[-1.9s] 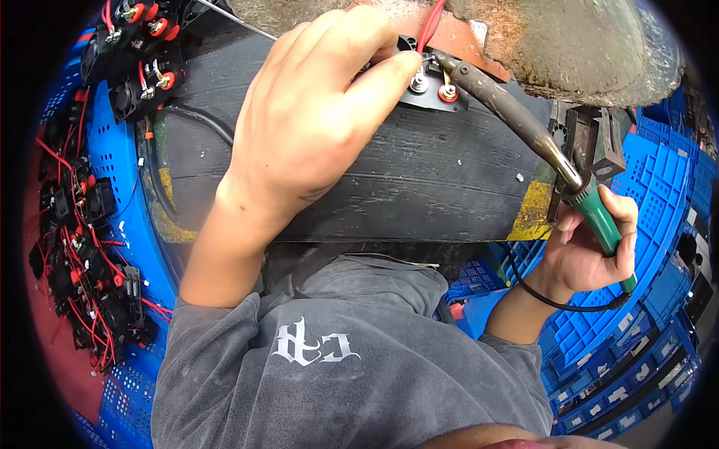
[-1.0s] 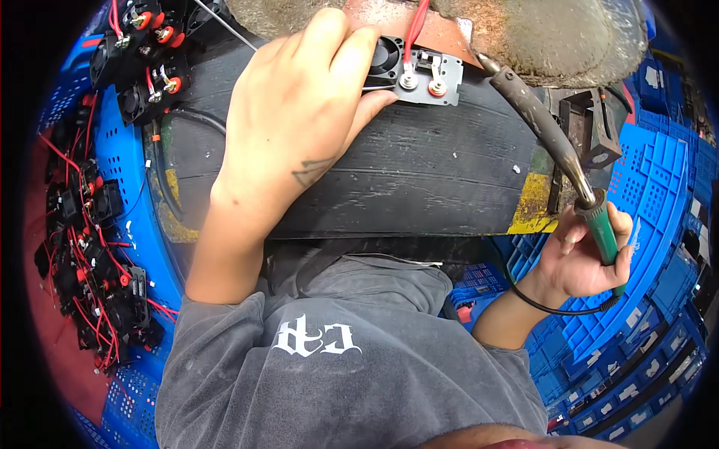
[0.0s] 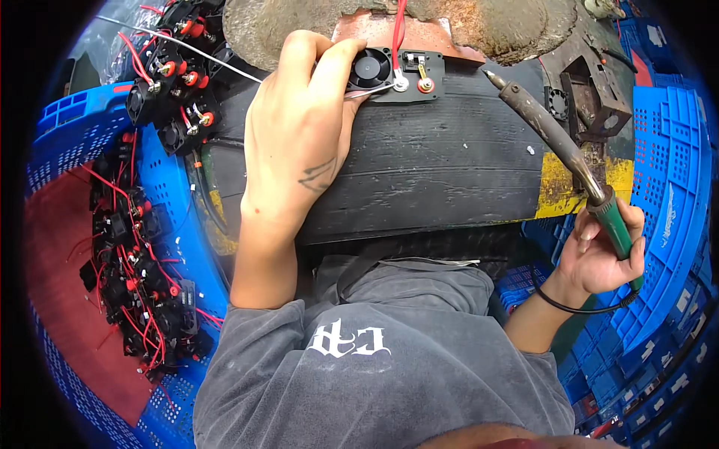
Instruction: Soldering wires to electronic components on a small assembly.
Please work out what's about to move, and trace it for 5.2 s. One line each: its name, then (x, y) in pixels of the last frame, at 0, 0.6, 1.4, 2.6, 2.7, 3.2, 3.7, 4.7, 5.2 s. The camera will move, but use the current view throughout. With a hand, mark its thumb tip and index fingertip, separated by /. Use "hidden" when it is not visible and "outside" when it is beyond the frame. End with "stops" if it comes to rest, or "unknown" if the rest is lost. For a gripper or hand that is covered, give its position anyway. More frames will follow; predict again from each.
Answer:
green-handled soldering iron: (573, 159) (560, 156) (543, 131) (534, 130) stops
silver solder wire: (242, 73) (229, 64) (236, 74) (237, 75) (235, 76) (232, 78) (232, 76) (244, 68) (245, 68)
left hand: (355, 93)/(357, 47) (342, 96)/(355, 64) (338, 107)/(366, 70) (336, 100)/(366, 66) (327, 95)/(363, 62) (330, 87)/(359, 61) (337, 107)/(357, 63) (359, 107)/(374, 73) (361, 101)/(376, 70)
right hand: (643, 246)/(624, 201) (638, 235)/(609, 189) (639, 191)/(598, 150) (635, 184)/(587, 144) (635, 185)/(588, 145) (634, 182)/(585, 143) (636, 192)/(591, 149) (629, 188)/(585, 151) (630, 186)/(586, 148)

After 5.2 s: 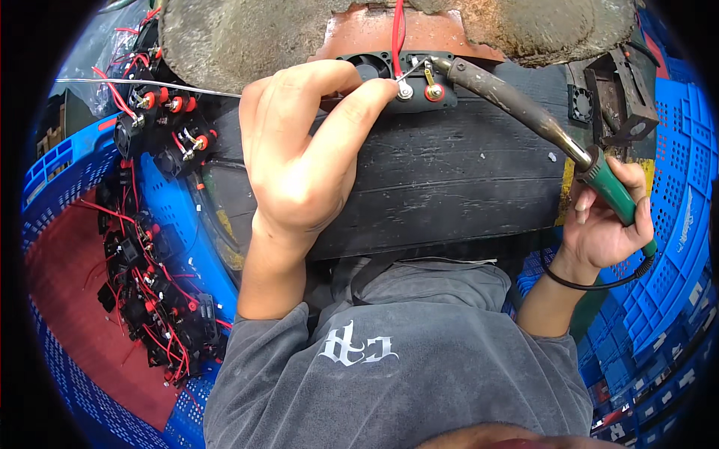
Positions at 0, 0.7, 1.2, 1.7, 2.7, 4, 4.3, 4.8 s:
silver solder wire: (228, 94) (231, 94) (231, 96) (233, 97) (233, 96) (213, 106) stops
left hand: (367, 115)/(381, 81) (373, 115)/(384, 83) (372, 125)/(387, 88) (371, 123)/(393, 93) (376, 126)/(390, 91) (353, 110)/(369, 82) (351, 104)/(371, 80) (342, 99)/(368, 82)

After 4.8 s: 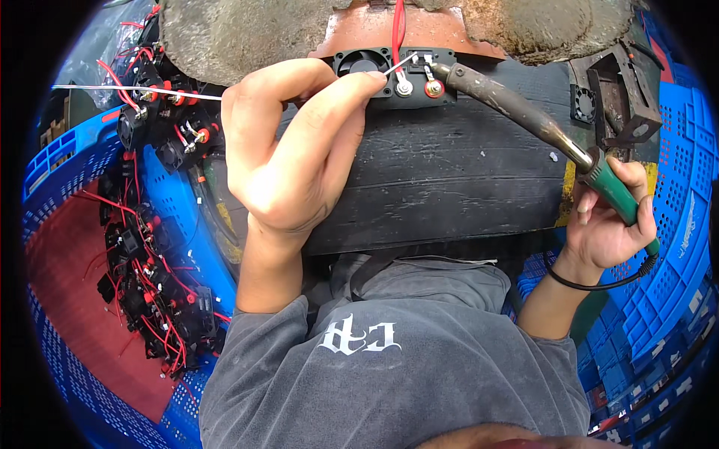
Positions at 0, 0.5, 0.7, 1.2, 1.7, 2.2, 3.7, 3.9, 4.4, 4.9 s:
green-handled soldering iron: (556, 136) (556, 142) (556, 142) (554, 145) (559, 190) (608, 218) (600, 238) (600, 239) (595, 248) (595, 249)
silver solder wire: (213, 98) (212, 98) (213, 98) (197, 102) (150, 158) (203, 180) (388, 151) stops
left hand: (342, 94)/(367, 76) (353, 102)/(367, 77) (352, 102)/(367, 76) (344, 90)/(352, 65) (261, 100)/(267, 78) (327, 122)/(362, 86) (593, 305)/(590, 286) (594, 309)/(592, 290) (593, 302)/(584, 292) (599, 292)/(587, 299)
right hand: (655, 204)/(613, 162) (657, 205)/(614, 163) (657, 207)/(614, 165) (629, 220)/(608, 179) (614, 275)/(599, 233) (617, 295)/(619, 268) (595, 300)/(601, 283) (591, 304)/(598, 289) (577, 306)/(594, 306) (575, 310)/(585, 303)

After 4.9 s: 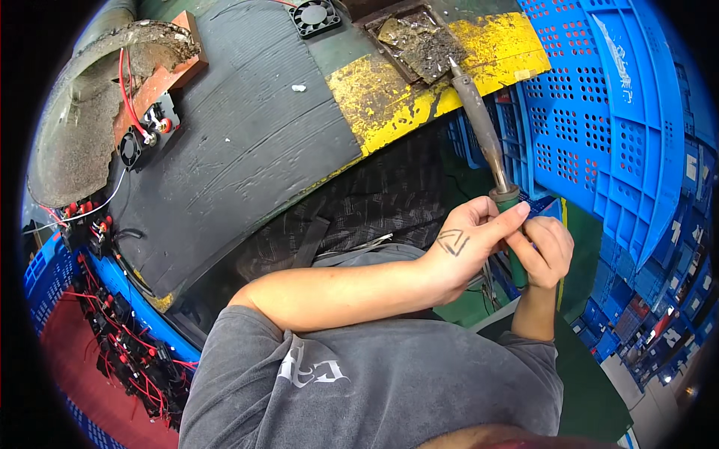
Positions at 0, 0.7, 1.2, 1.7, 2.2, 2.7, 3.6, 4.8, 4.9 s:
green-handled soldering iron: (492, 154) (494, 147) (499, 142) (502, 140) (500, 140) (500, 138) (504, 138) (496, 142) (497, 143)
left hand: (521, 204)/(518, 220) (522, 205)/(527, 221) (523, 205)/(523, 208) (538, 202)/(526, 211) (524, 207)/(527, 213) (523, 200)/(528, 206) (527, 199)/(522, 209) (520, 203)/(520, 209) (521, 203)/(522, 210)
right hand: (512, 240)/(515, 227) (545, 231)/(532, 198) (522, 221)/(528, 192) (526, 220)/(538, 195) (521, 219)/(526, 189) (520, 214)/(529, 188) stops

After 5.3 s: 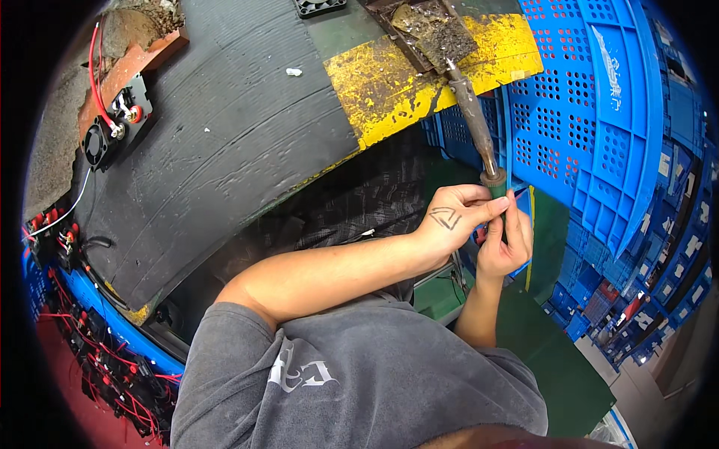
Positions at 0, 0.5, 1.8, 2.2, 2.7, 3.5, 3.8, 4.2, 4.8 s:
left hand: (505, 203)/(505, 207) (510, 202)/(508, 205) (504, 203)/(504, 212) (508, 209)/(513, 219) (509, 216)/(511, 219) (505, 203)/(506, 221) (506, 205)/(505, 224) stops

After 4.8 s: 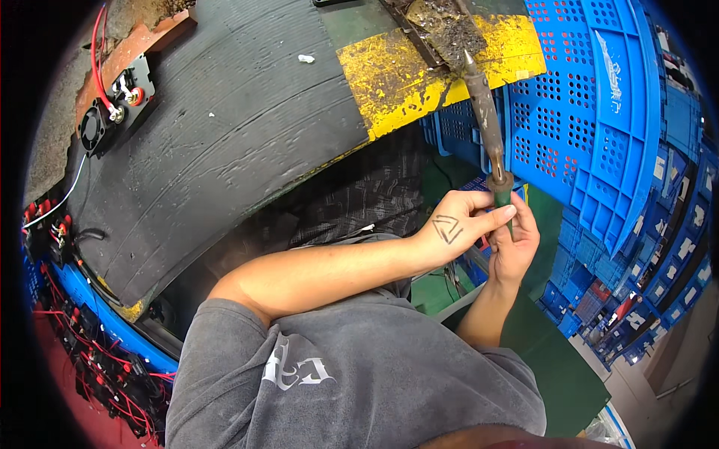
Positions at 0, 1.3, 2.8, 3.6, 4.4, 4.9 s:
green-handled soldering iron: (493, 141) (482, 143) (498, 136) (479, 139) stops
left hand: (508, 211)/(506, 225) (503, 209)/(497, 217) (505, 210)/(484, 219) (496, 208)/(489, 210) (494, 205)/(491, 214) (496, 205)/(499, 208)
right hand: (502, 220)/(508, 192) (500, 215)/(488, 191) (503, 220)/(474, 218) (500, 217)/(469, 219) (496, 214)/(469, 213) (494, 217)/(477, 221)

